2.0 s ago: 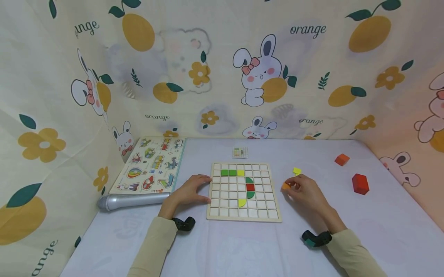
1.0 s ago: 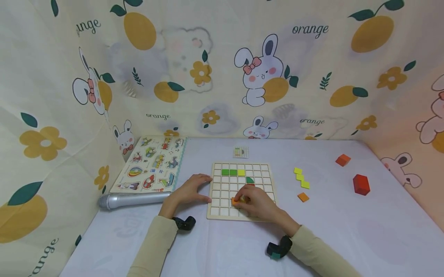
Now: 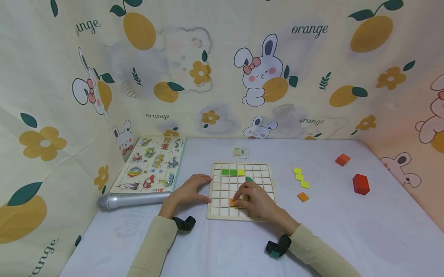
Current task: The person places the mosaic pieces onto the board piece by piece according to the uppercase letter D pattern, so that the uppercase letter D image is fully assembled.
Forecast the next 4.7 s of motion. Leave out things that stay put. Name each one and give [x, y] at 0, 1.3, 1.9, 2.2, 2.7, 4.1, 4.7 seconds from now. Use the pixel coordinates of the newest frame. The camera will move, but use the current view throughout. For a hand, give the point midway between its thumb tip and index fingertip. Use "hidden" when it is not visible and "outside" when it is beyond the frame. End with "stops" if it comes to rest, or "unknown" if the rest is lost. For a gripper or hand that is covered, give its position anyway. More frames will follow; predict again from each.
orange square mosaic tile: [303, 197] [304, 195] [300, 192] [280, 190] [244, 197] [223, 202] [225, 202]
right hand: [239, 202] [301, 196] [297, 193] [281, 192] [245, 196] [228, 203] [258, 179]

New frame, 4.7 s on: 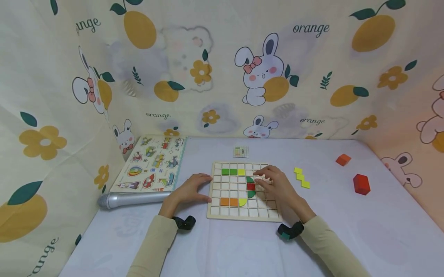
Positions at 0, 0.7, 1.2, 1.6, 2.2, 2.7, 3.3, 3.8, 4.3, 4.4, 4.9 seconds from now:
yellow square mosaic tile: [298, 171] [298, 171] [298, 171] [298, 171] [297, 171] [296, 171] [286, 164] [267, 165] [246, 174] [242, 177] [229, 189]
right hand: [259, 178] [290, 166] [298, 165] [301, 167] [300, 171] [299, 172] [289, 166] [269, 166] [248, 176] [245, 179] [231, 190]

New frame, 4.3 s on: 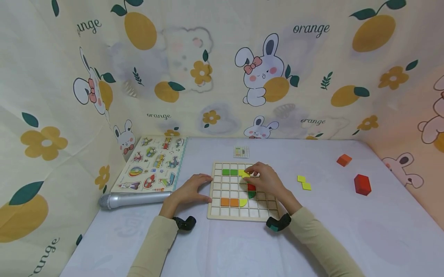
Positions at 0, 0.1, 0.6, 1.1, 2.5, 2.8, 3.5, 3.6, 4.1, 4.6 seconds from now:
yellow square mosaic tile: [246, 174] [242, 177] [229, 189] [225, 194] stops
right hand: [248, 176] [245, 179] [231, 190] [228, 194] [271, 172] [286, 169] [307, 169] [307, 170] [303, 175] [301, 177]

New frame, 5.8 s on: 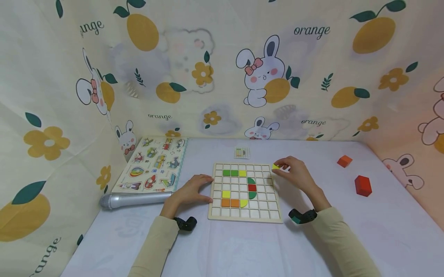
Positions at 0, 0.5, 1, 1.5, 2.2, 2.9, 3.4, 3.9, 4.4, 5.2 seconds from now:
yellow square mosaic tile: [275, 167] [244, 173] [231, 183] [226, 187] stops
right hand: [277, 168] [246, 175] [233, 184] [230, 188] [231, 188] [244, 177] [272, 175] [294, 178] [306, 182] [309, 186]

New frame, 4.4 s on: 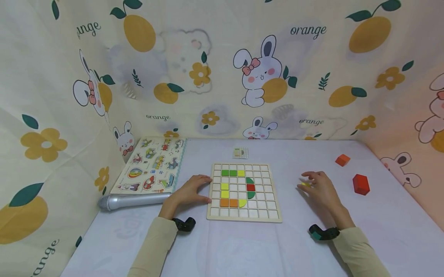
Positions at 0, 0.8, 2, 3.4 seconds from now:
yellow square mosaic tile: [306, 185] [305, 185] [249, 170] [224, 179]
right hand: [304, 181] [307, 185] [252, 171] [229, 180]

